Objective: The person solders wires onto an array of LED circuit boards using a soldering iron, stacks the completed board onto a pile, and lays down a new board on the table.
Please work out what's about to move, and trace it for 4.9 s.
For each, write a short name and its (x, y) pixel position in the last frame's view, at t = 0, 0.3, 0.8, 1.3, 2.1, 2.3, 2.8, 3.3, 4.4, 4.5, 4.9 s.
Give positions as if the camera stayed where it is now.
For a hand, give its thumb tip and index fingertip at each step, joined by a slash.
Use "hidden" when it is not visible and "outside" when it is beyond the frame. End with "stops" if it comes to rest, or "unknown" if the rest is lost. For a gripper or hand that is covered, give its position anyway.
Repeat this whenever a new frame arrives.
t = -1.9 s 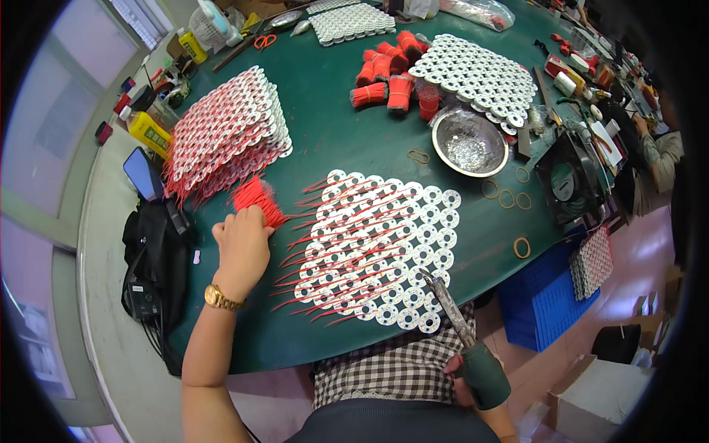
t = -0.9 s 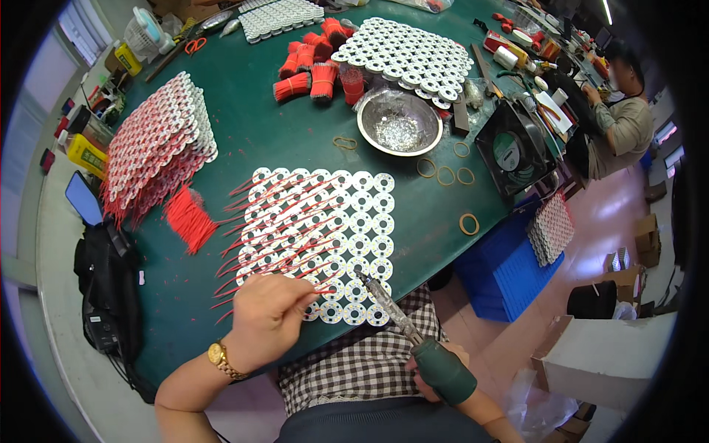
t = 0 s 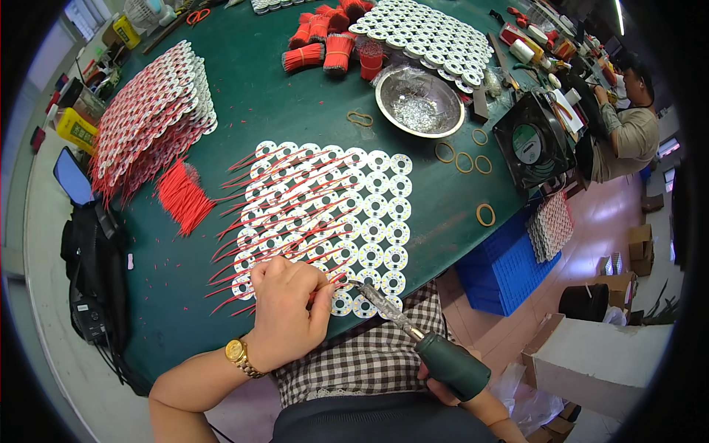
green soldering gun: (432, 347) (431, 347) (446, 348) (430, 358) (421, 357) (435, 358) (444, 352) (437, 356) (460, 352) (460, 348) (453, 353)
small bunch of red wires: (333, 280) (335, 278) (334, 278) (333, 294) (334, 292) (335, 292) (335, 311) (336, 308) (318, 304) (311, 288) (349, 319)
left hand: (329, 291)/(323, 292) (328, 287)/(324, 290) (328, 287)/(324, 290) (325, 302)/(322, 301) (324, 300)/(322, 298) (325, 299)/(321, 300) (331, 316)/(322, 318) (327, 316)/(320, 318) (308, 307)/(299, 307) (303, 300)/(299, 295) (323, 322)/(332, 317)
right hand: (416, 381)/(418, 364) (418, 379)/(422, 365) (419, 385)/(426, 361) (420, 381)/(417, 368) (415, 384)/(416, 373) (419, 378)/(419, 371) (422, 388)/(423, 362) (424, 393)/(425, 377) (429, 387)/(430, 369) stops

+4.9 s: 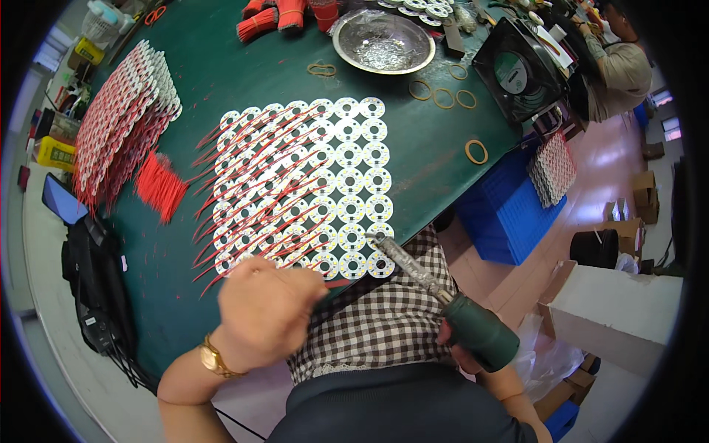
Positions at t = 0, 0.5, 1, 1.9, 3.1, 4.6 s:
green soldering gun: (461, 310) (435, 326) (453, 324) (444, 326) (455, 326) (471, 320)
small bunch of red wires: (333, 285) (346, 298) (348, 299) (332, 270) stops
left hand: (307, 291)/(313, 284) (329, 307)/(327, 298) (330, 308)/(328, 299) (319, 275)/(313, 276) (324, 267)/(317, 272) (332, 286)/(330, 278)
right hand: (439, 350)/(437, 328) (430, 365)/(427, 337) (437, 362)/(434, 331) (436, 355)/(433, 335) (436, 364)/(437, 338) (446, 362)/(442, 337)

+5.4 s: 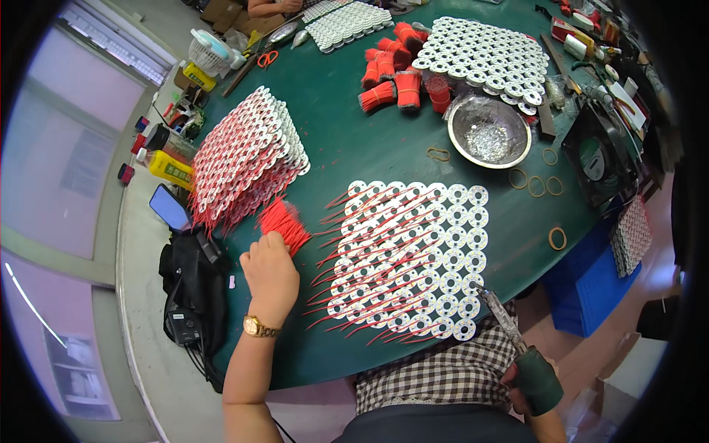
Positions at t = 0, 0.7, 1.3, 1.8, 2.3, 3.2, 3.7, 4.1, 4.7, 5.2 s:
green soldering gun: (528, 361) (538, 259) (530, 258) (518, 258) (539, 276) (521, 273) (531, 280) (543, 256) (508, 261) (506, 262)
small bunch of red wires: (276, 233) (432, 196) (446, 197) (445, 198) (445, 199) (450, 204) (449, 203) (448, 196) (451, 208) (452, 208)
left hand: (285, 248)/(283, 247) (429, 202)/(423, 206) (438, 205)/(431, 210) (437, 205)/(429, 209) (438, 204)/(430, 209) (444, 214)/(434, 218) (444, 212)/(433, 215) (433, 200)/(431, 196) (438, 223)/(445, 216) (434, 225)/(444, 217)
right hand: (509, 382)/(509, 384) (522, 307)/(520, 279) (516, 310)/(516, 280) (506, 315)/(508, 297) (509, 325)/(519, 286) (508, 323)/(511, 298) (508, 324)/(513, 307) (528, 304)/(525, 278) (494, 315)/(501, 294) (495, 317)/(498, 296)

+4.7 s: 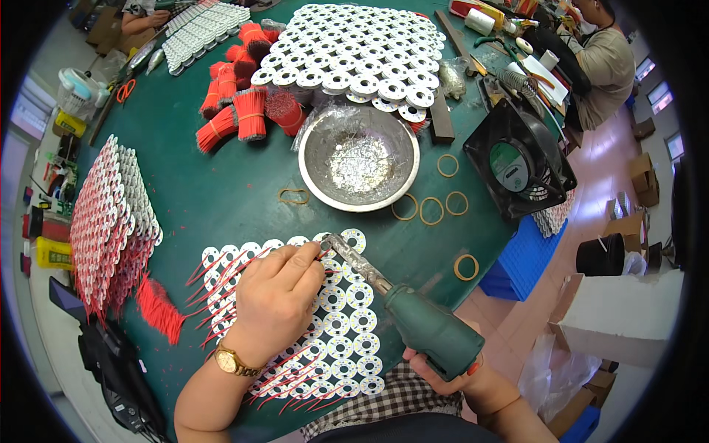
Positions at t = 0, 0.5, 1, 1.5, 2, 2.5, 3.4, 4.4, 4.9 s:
green soldering gun: (405, 305) (403, 305) (423, 315) (408, 311) (423, 312) (431, 309) (407, 327) (428, 335) (416, 335)
small bunch of red wires: (322, 257) (323, 257) (322, 261) (328, 274) (329, 276) (311, 263) (313, 263) (320, 265) (325, 271)
left hand: (310, 277)/(315, 271) (306, 280)/(315, 273) (309, 277)/(312, 274) (310, 280)/(317, 280) (308, 277)/(317, 279) (302, 278)/(296, 272) (307, 273)/(296, 278) (321, 278)/(312, 284) (324, 278)/(314, 283)
right hand: (401, 364)/(403, 346) (403, 365)/(400, 348) (415, 374)/(414, 347) (411, 366)/(413, 357) (414, 366)/(413, 341) (420, 363)/(417, 323) (407, 377)/(406, 351) (417, 378)/(417, 349) (413, 380)/(412, 365)

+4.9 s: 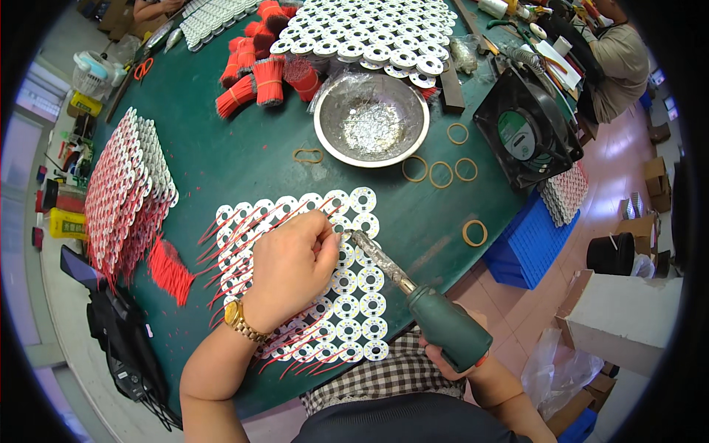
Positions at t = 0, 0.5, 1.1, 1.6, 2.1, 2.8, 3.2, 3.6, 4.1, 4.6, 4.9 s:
green soldering gun: (423, 302) (440, 299) (432, 315) (418, 310) (436, 312) (450, 290) (439, 295) (434, 295) (445, 295) stops
small bunch of red wires: (336, 230) (334, 227) (331, 247) (331, 245) (334, 241) hidden hidden hidden hidden hidden hidden
small bunch of red wires: hidden hidden hidden hidden hidden hidden (171, 267) (166, 267) (196, 252) (321, 236) (326, 237)
left hand: (334, 238)/(324, 242) (335, 238)/(321, 241) (330, 255)/(319, 257) (329, 251)/(317, 255) (331, 251)/(319, 255) (191, 274)/(182, 275) (187, 283)/(186, 282) (178, 280)/(177, 280) (191, 259)/(190, 256) (315, 245)/(317, 240) (322, 247)/(314, 245)
right hand: (418, 351)/(418, 333) (423, 341)/(428, 312) (421, 356)/(424, 326) (414, 358)/(416, 341) (421, 360)/(421, 339) (450, 337)/(441, 298) (434, 337)/(429, 311) (429, 334)/(430, 321) (435, 337)/(434, 324) (439, 337)/(440, 316) (431, 336)/(434, 325)

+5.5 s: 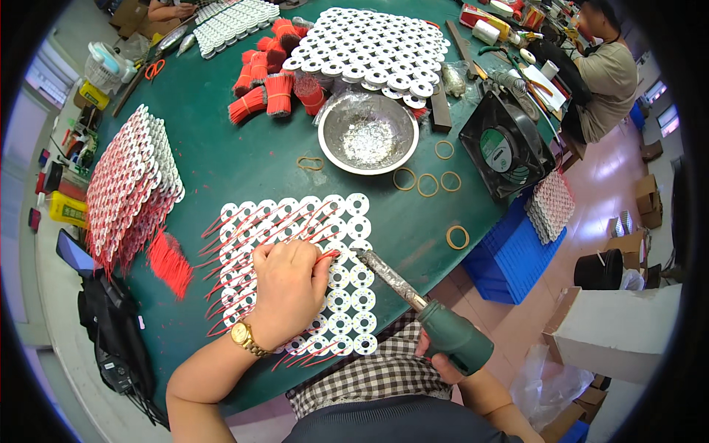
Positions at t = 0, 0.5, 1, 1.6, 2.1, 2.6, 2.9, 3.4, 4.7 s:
green soldering gun: (435, 317) (423, 320) (437, 322) (431, 328) (421, 329) (418, 331) (418, 335) (444, 334) (447, 337)
small bunch of red wires: (329, 255) (331, 259) (330, 258) (332, 270) (327, 272) (328, 273) (330, 274) (323, 269) (326, 269)
left hand: (323, 259)/(318, 263) (325, 265)/(319, 266) (325, 265)/(319, 264) (327, 277)/(322, 278) (322, 280)/(318, 283) stops
right hand: (422, 356)/(420, 340) (413, 362)/(413, 341) (417, 362)/(419, 340) (418, 368)/(419, 349) (416, 366)/(417, 355) (410, 372)/(410, 347) (408, 378)/(412, 355) (423, 375)/(419, 356) (424, 377)/(423, 360)

